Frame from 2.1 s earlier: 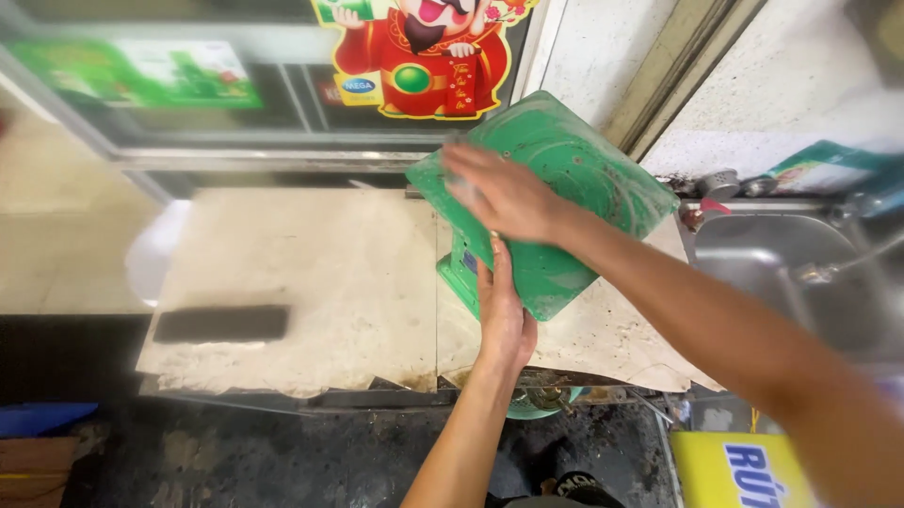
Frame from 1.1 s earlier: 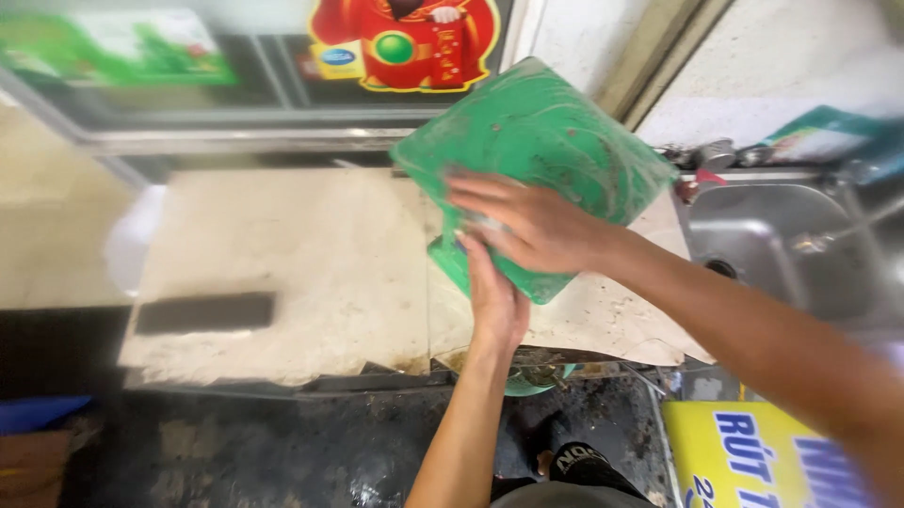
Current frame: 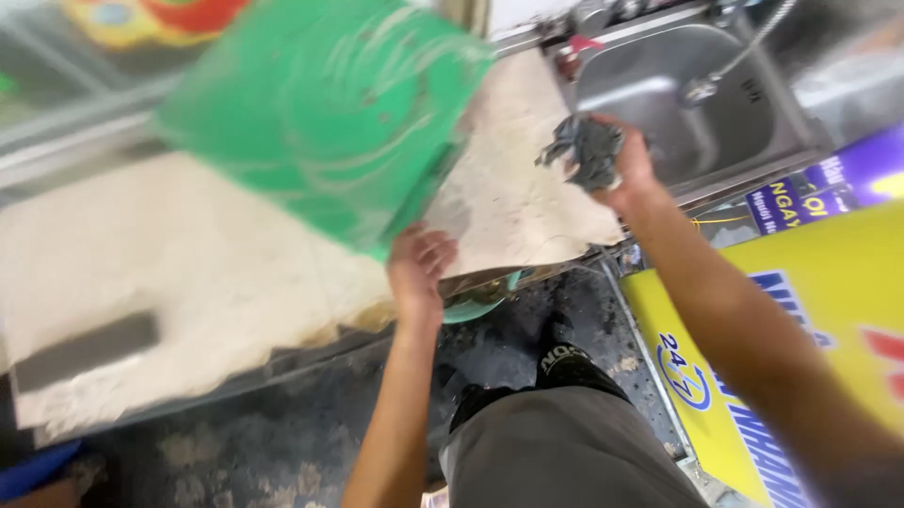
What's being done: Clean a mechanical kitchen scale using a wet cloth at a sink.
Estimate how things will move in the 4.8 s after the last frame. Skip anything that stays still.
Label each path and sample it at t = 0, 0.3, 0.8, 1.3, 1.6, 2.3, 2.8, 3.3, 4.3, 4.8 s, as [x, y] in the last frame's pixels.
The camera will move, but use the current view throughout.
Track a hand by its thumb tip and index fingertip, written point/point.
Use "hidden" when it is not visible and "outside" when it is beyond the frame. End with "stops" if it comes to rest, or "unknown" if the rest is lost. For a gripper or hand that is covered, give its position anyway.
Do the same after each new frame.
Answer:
green mechanical kitchen scale: [332, 120] [332, 120] [332, 120] [332, 120] [332, 120] [355, 128] [344, 144] [292, 195] [300, 201] [297, 210]
blue-grey cloth: [583, 150] [654, 144] [635, 165] [661, 143] [650, 135] [629, 105] [506, 103] [463, 124] [472, 129] [469, 145]
left hand: [406, 229]/[418, 219] [619, 133]/[621, 135] [601, 143]/[632, 147] [635, 124]/[654, 127] [624, 117]/[634, 121] [469, 71]/[417, 87] [434, 166]/[416, 154] [377, 217]/[337, 224] [389, 214]/[368, 200] [389, 209]/[363, 190]
right hand: [597, 116]/[576, 120] [659, 115]/[647, 124] [749, 44]/[730, 43] [757, 10]/[733, 18] [702, 82]/[676, 91] [639, 82]/[616, 84] [505, 110]/[494, 98] [479, 149]/[464, 142] [466, 137]/[459, 136] [464, 145]/[449, 137]

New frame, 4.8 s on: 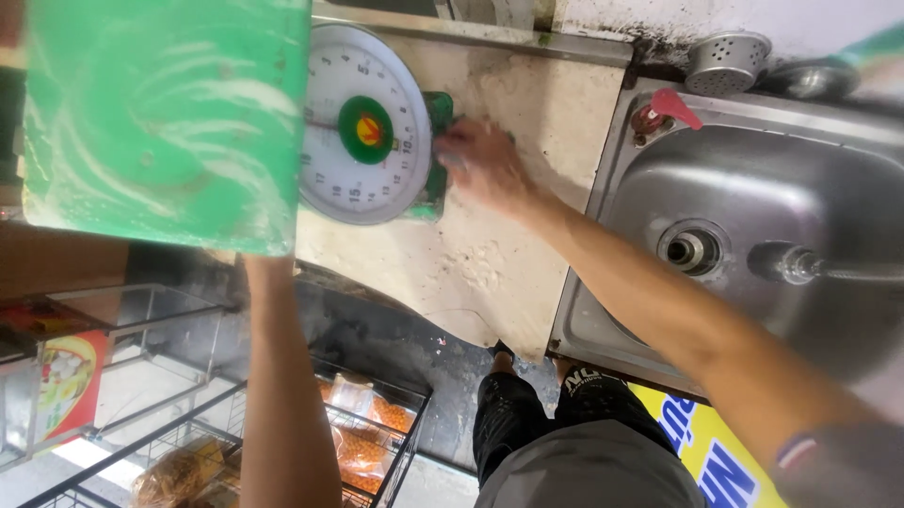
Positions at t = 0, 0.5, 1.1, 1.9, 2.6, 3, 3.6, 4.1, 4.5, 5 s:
green mechanical kitchen scale: [226, 127] [224, 130] [282, 84] [356, 62] [375, 55] [396, 66] [421, 96] [408, 109] [410, 96] [405, 93]
blue-grey cloth: [452, 152] [456, 141] [448, 209] [434, 253] [419, 276] [345, 256] [454, 214] [427, 208] [353, 199] [323, 232]
left hand: [283, 191]/[263, 156] [279, 178]/[261, 148] [281, 143]/[217, 116] [268, 196]/[191, 158] [308, 185]/[203, 152] [357, 190]/[255, 170] [378, 241]/[227, 163] [425, 237]/[270, 245] [426, 226]/[280, 242] [432, 230]/[288, 236]
right hand: [446, 150]/[433, 131] [436, 161]/[435, 147] [432, 223]/[433, 210] [430, 265]/[426, 235] [415, 284]/[409, 251] [333, 253]/[344, 240] [469, 199]/[449, 188] [410, 193]/[407, 168] [345, 197]/[330, 174] [300, 217]/[300, 211]

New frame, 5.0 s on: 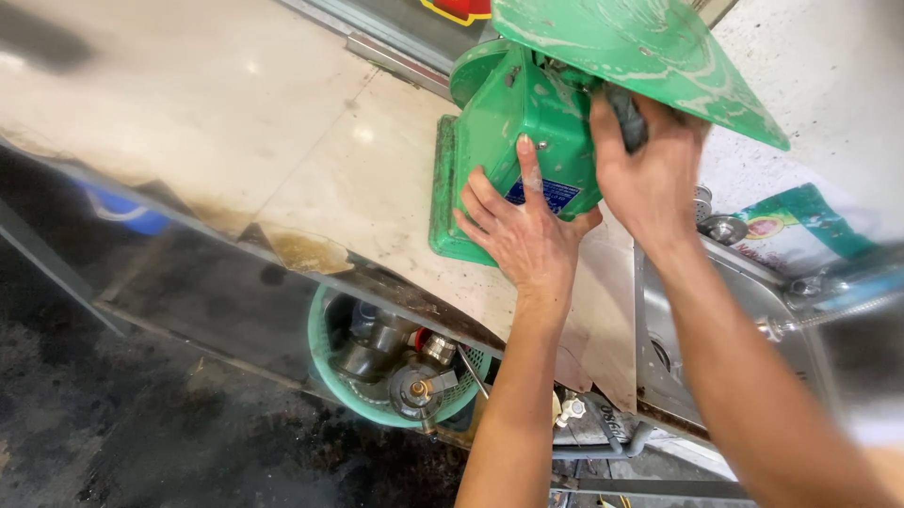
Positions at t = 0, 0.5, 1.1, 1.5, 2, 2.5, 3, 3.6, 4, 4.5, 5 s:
green mechanical kitchen scale: [572, 113] [565, 115] [564, 121] [560, 121] [565, 113] [556, 118] [547, 116] [558, 108] [589, 110] [554, 123] [542, 128]
blue-grey cloth: [624, 116] [627, 124] [630, 132] [602, 119] [664, 148] hidden hidden [558, 100] [536, 129] [695, 325] [652, 242]
left hand: [599, 211]/[519, 139] [597, 209]/[520, 138] [597, 216]/[516, 141] [592, 215]/[516, 139] [597, 223]/[520, 141] [593, 220]/[522, 143] [591, 218]/[518, 141] [558, 212]/[518, 156] [563, 213]/[518, 157] [497, 275]/[467, 203] [541, 302]/[530, 253]
right hand: [608, 94]/[622, 84] [596, 54]/[615, 28] [650, 73]/[656, 56] [614, 117]/[622, 97] [661, 129]/[675, 112] [555, 51]/[567, 34] [588, 49]/[595, 54] [562, 85]/[569, 70] [573, 144]/[577, 115] [717, 300]/[711, 280] [642, 257]/[661, 231]

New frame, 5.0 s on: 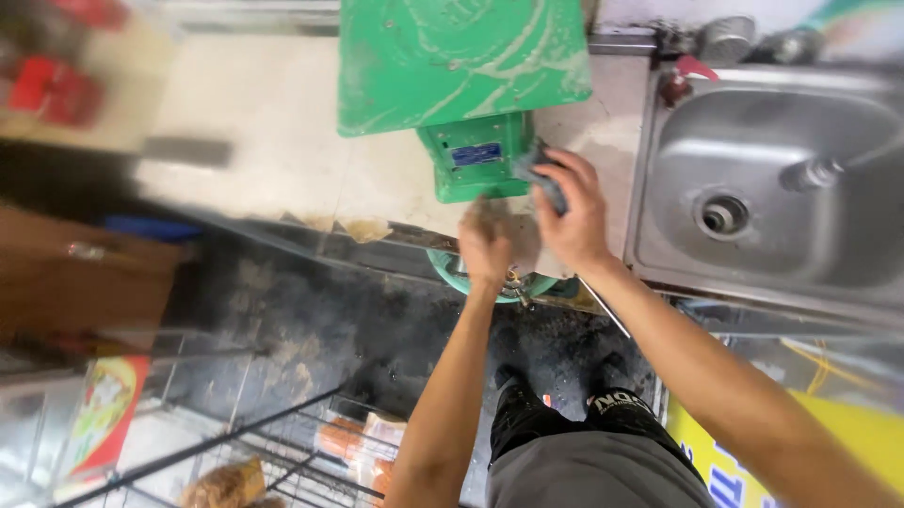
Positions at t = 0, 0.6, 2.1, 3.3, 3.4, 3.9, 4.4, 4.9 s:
green mechanical kitchen scale: [466, 82] [485, 95] [448, 87] [413, 78] [411, 78] [407, 77] [417, 80] [456, 122]
blue-grey cloth: [540, 175] [472, 197] [550, 179] [538, 150] [536, 127] [554, 146] [572, 166] [592, 187]
left hand: [503, 225]/[492, 187] [452, 218]/[437, 180] [503, 180]/[444, 175] [492, 186]/[443, 188] [492, 188]/[443, 188] [497, 198]/[454, 186] [504, 203]/[460, 187] [490, 186]/[442, 183]
right hand: [537, 188]/[543, 164] [483, 208]/[465, 190] [550, 184]/[548, 169] [550, 144]/[534, 134] [543, 123]/[533, 116] [536, 103]/[523, 91] [536, 81]/[523, 69] [597, 178]/[590, 164]

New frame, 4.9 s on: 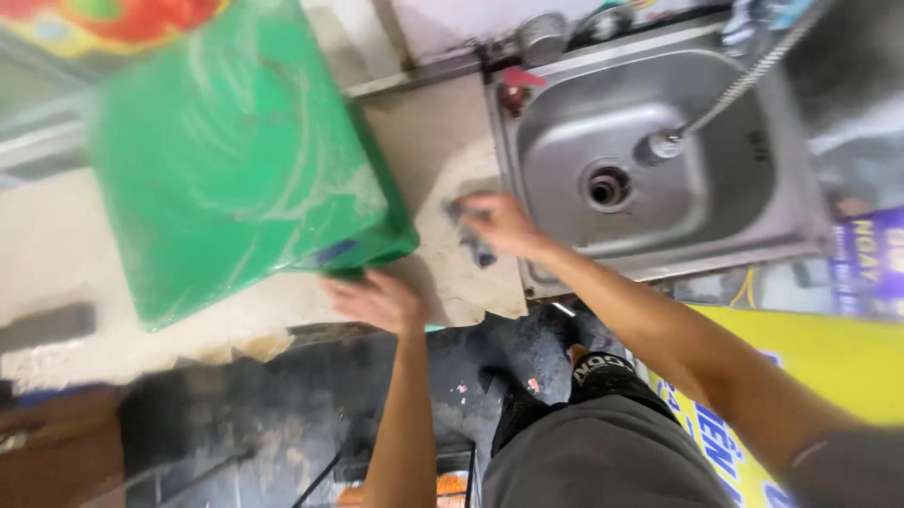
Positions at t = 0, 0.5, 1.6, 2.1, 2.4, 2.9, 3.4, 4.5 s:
blue-grey cloth: [469, 230] [591, 218] [622, 169] [604, 188] [638, 171] [572, 172] [609, 165] [599, 159]
left hand: [370, 266]/[322, 278] [566, 188]/[602, 184] [545, 185]/[556, 181] [594, 178]/[622, 164] [617, 177]/[637, 167] [575, 181]/[595, 165] [598, 182]/[602, 188] [614, 175]/[634, 163]
right hand: [469, 220]/[459, 207] [611, 195]/[605, 186] [583, 174]/[571, 163] [611, 158]/[598, 157] [633, 168]/[633, 136] [595, 191]/[582, 168] [613, 148]/[605, 141] [600, 196]/[586, 170]

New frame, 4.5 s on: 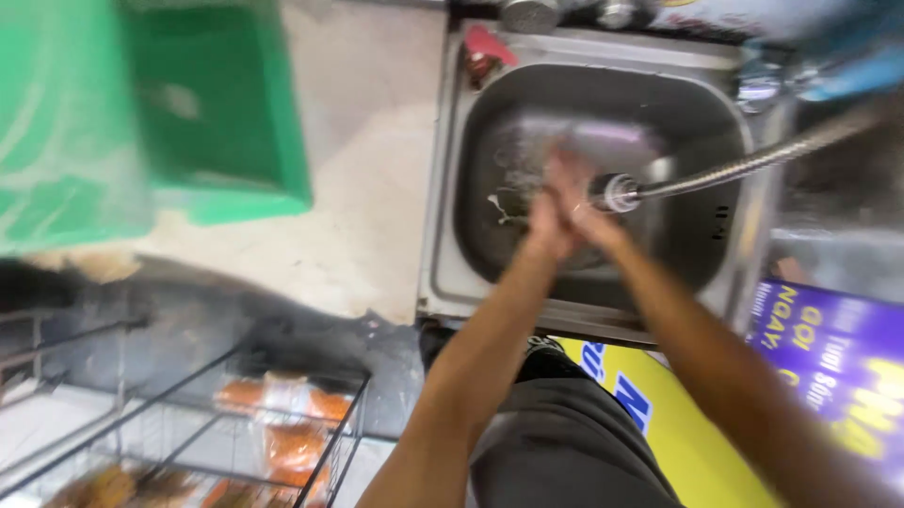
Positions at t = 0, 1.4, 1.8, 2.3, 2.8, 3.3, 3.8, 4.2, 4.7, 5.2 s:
blue-grey cloth: [557, 155] [588, 184] outside [559, 206] [552, 204] [540, 173] [546, 205] [564, 220] [586, 213] [584, 212]
left hand: [568, 177]/[594, 171] [577, 176]/[598, 167] [332, 221]/[346, 209] [547, 184]/[551, 181] [526, 180]/[561, 175] [545, 172]/[575, 167] [546, 171]/[523, 178] [557, 179]/[583, 180] [563, 184]/[599, 186] [550, 171]/[554, 182]
right hand: [538, 199]/[534, 165] [527, 175]/[533, 159] [313, 254]/[297, 234] [573, 208]/[562, 188] [555, 172]/[534, 183] [558, 175]/[561, 168] [554, 156]/[534, 164] [559, 191]/[562, 189] [747, 58]/[752, 44] [620, 208]/[587, 210]

